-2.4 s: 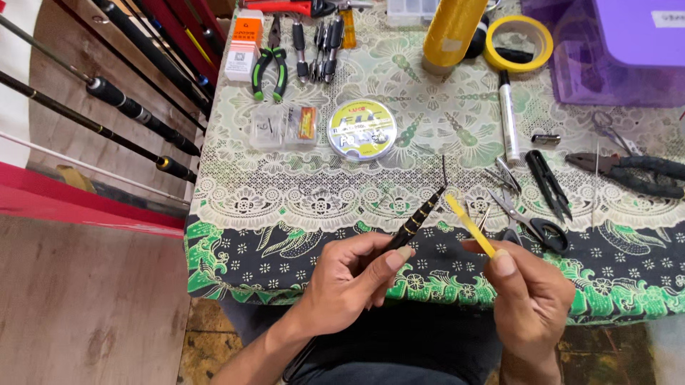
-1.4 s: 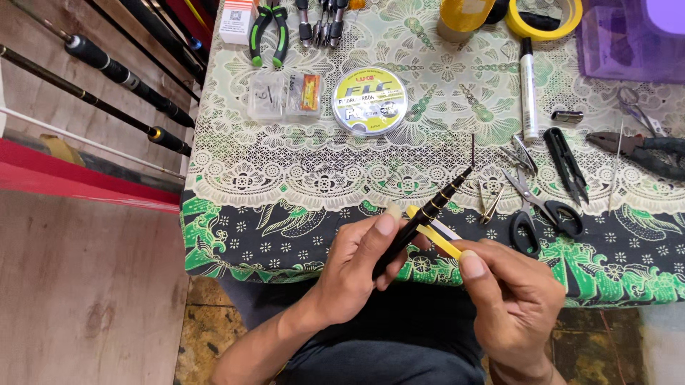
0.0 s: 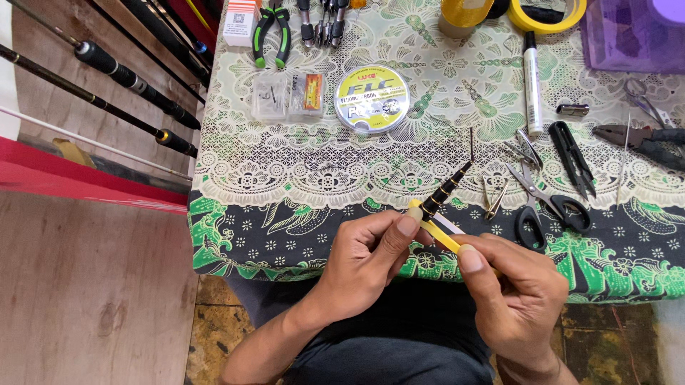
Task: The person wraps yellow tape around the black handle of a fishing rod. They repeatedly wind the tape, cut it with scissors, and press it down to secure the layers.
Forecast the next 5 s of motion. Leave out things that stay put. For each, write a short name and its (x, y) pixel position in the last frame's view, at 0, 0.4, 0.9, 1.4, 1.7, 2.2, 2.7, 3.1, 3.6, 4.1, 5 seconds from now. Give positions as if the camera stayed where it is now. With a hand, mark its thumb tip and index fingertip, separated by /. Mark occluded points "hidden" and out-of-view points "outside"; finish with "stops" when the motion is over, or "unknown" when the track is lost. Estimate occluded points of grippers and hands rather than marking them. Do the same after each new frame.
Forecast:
black telescopic fishing rod with gold rings: (422, 214) (414, 217) (416, 218) (420, 216) (423, 217) (419, 215) (419, 224) (424, 227) (434, 227) (434, 230) (436, 235)
thin yellow tape roll: (449, 237) (450, 241) (450, 237) (450, 237) (455, 233) (476, 231) (487, 222) (489, 225) (489, 227) (485, 228) (476, 231)
left hand: (410, 220)/(428, 245) (397, 214)/(420, 244) (402, 218)/(428, 243) (409, 221)/(427, 247) (411, 221)/(415, 261) (408, 213)/(417, 254) (406, 214)/(435, 252) (436, 256)/(399, 246) (441, 259)/(432, 236) (431, 248)/(435, 251) (424, 247)/(438, 263)
right hand: (466, 248)/(445, 245) (470, 255)/(452, 252) (464, 251)/(446, 248) (463, 251)/(446, 248) (462, 247)/(448, 242) (466, 246)/(461, 243) (463, 229)/(465, 237) (463, 230)/(466, 238) (465, 237)/(465, 240) (463, 238)/(465, 244) (458, 241)/(460, 249)

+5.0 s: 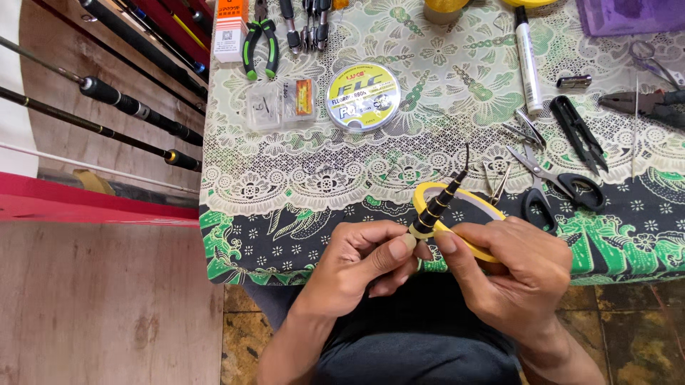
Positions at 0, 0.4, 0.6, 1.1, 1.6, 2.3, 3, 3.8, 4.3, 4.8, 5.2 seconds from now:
black telescopic fishing rod with gold rings: (421, 229) (423, 225) (424, 222) (420, 218) (416, 221) (402, 218) (396, 220) (390, 222) (388, 222) (394, 228) (395, 251)
thin yellow tape roll: (461, 221) (458, 222) (460, 220) (461, 215) (458, 220) (447, 239) (443, 237) (433, 240) (432, 238) (430, 187) (413, 201)
black thread snips: (578, 133) (578, 133) (578, 133) (578, 133) (578, 133) (579, 128) (492, 174) (597, 104) (567, 139) stops
left hand: (408, 242)/(427, 257) (420, 236)/(423, 264) (422, 237)/(435, 255) (425, 235)/(433, 218) (435, 234)/(429, 226) (422, 232)/(415, 230) (422, 232)/(420, 224) (415, 236)/(414, 234) (414, 235)/(413, 235) (341, 218)/(388, 188) (341, 214)/(418, 200)
right hand: (443, 233)/(448, 241) (441, 234)/(443, 240) (452, 242)/(448, 237) (448, 229)/(441, 221) (448, 236)/(439, 223) (571, 137)/(594, 106) (483, 194)/(486, 157) (580, 125)/(600, 89) (460, 254)/(437, 209) (392, 240)/(448, 223) (399, 265)/(427, 213)

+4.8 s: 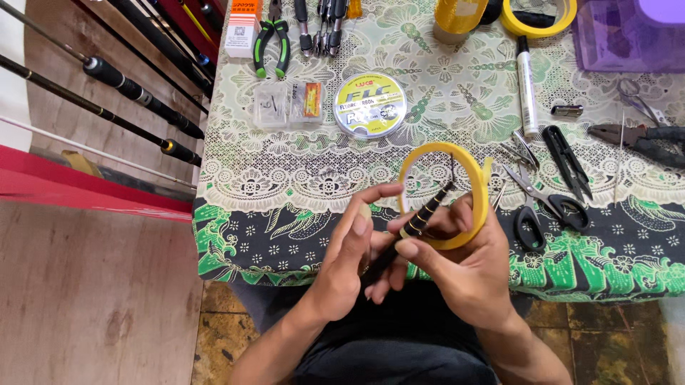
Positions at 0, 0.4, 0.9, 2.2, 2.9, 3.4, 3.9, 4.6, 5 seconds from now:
black telescopic fishing rod with gold rings: (407, 233) (405, 255) (417, 243) (408, 281) (418, 230) (416, 241) (416, 241) (426, 236) (424, 238)
thin yellow tape roll: (443, 196) (423, 209) (455, 196) (491, 194) (483, 223) (463, 237) (460, 240) (472, 237) (483, 229)
left hand: (361, 219)/(401, 194) (361, 215)/(429, 208) (408, 249)/(420, 221) (368, 326)/(377, 283) (420, 225)/(432, 249) (406, 216)/(443, 247) (410, 221)/(437, 251) (426, 231)/(437, 265) (420, 230)/(430, 271)
right hand: (403, 245)/(458, 232) (407, 270)/(436, 221) (434, 238)/(482, 228) (459, 242)/(517, 232) (521, 248)/(483, 241) (488, 264)/(466, 255) (481, 260)/(462, 254) (476, 254)/(463, 247) (462, 240)/(467, 239)

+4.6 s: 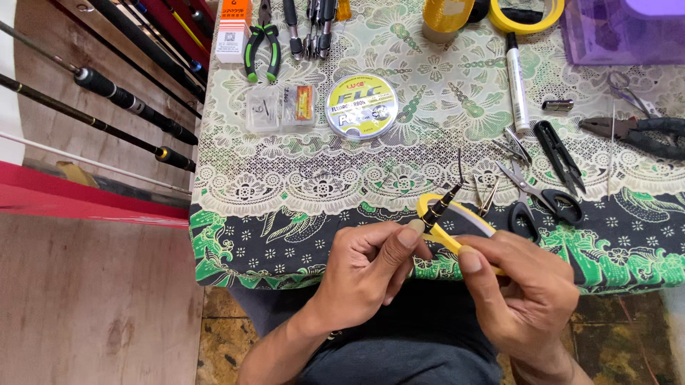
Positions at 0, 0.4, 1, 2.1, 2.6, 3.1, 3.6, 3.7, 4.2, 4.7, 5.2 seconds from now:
black telescopic fishing rod with gold rings: (415, 235) (414, 237) (407, 233) (415, 239) (398, 230) (408, 241) (407, 245) (408, 245) (419, 250) (407, 247) (408, 242)
thin yellow tape roll: (461, 234) (472, 226) (476, 226) (472, 231) (477, 235) (470, 236) (465, 238) (463, 239) (460, 239) (457, 233) (462, 231)
left hand: (414, 230)/(428, 263) (409, 229)/(421, 269) (401, 226)/(428, 256) (405, 254)/(416, 231) (407, 240)/(396, 215) (408, 258)/(411, 234) (412, 263)/(404, 255) (411, 261)/(405, 259) (412, 261)/(431, 273) (430, 256)/(413, 236) (432, 250)/(431, 243)
right hand: (465, 251)/(453, 244) (452, 238)/(458, 236) (449, 235)/(465, 247) (448, 244)/(459, 254) (453, 247)/(467, 259) (446, 247)/(460, 259) (442, 249)/(454, 261) (441, 249)/(453, 261) (440, 250)/(449, 263) (448, 249)/(445, 254) (450, 248)/(443, 251)

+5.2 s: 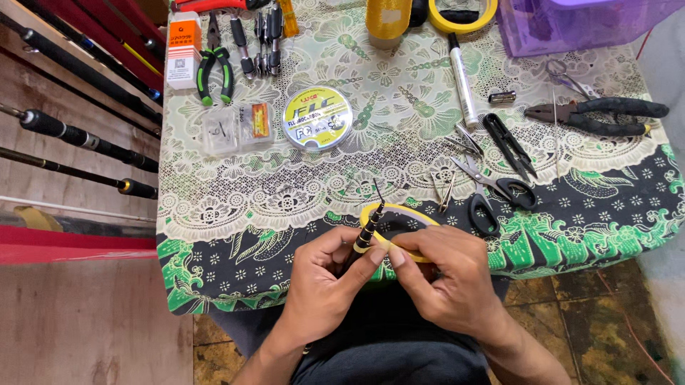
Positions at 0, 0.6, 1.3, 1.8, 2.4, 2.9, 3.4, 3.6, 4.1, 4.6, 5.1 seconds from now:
black telescopic fishing rod with gold rings: (359, 249) (330, 239) (333, 240) (335, 242) (333, 242) (326, 238) (347, 261) (348, 263) (339, 267) (340, 269) (350, 265)
thin yellow tape roll: (404, 232) (371, 239) (371, 248) (374, 248) (375, 252) (412, 208) (416, 203) (401, 204) (392, 208) (391, 207) (408, 186)
black thread snips: (508, 145) (508, 129) (415, 173) (419, 179) (495, 145) stops
left hand: (381, 253)/(382, 247) (354, 242)/(356, 242) (360, 243)/(357, 248) (363, 243)/(359, 250) (362, 249)/(360, 251) (324, 245)/(339, 240) (344, 270)/(367, 252) (357, 275)/(373, 256) (346, 277)/(354, 279) (349, 281)/(353, 268) (364, 289)/(350, 277)
right hand: (392, 250)/(390, 253) (510, 144)/(521, 122) (402, 201)/(408, 165) (403, 199)/(408, 175) (493, 139)/(499, 129) (408, 244)/(407, 249) (384, 243)/(421, 236) (363, 244)/(406, 238) (358, 252)/(403, 240) (356, 252)/(405, 238) (381, 227)/(426, 210)

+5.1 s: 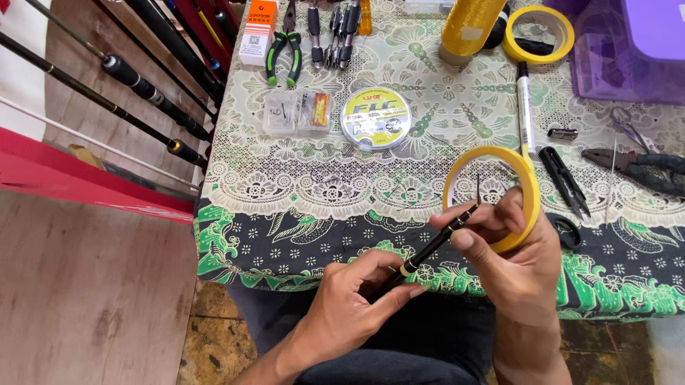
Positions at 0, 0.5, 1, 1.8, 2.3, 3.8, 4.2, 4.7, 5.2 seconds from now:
black telescopic fishing rod with gold rings: (412, 264) (413, 268) (435, 269) (446, 249) (433, 246) stops
thin yellow tape roll: (491, 199) (507, 188) (511, 206) (502, 207) (520, 216) (489, 238) (487, 246) (481, 246) (479, 248)
left hand: (421, 290)/(407, 275) (370, 333)/(353, 326) (436, 256)/(455, 254) (445, 254)/(448, 268) (426, 245)/(448, 252) (432, 250)/(448, 248) (431, 248)/(445, 260) (435, 255)/(444, 253) (435, 258)/(446, 251)
right hand: (455, 233)/(504, 226) (479, 220)/(528, 214) (477, 246)/(529, 242) (468, 244)/(516, 238) (585, 238)/(532, 257) (542, 265)/(493, 251) (529, 276)/(492, 261) (521, 279)/(483, 263) (518, 282)/(481, 265)

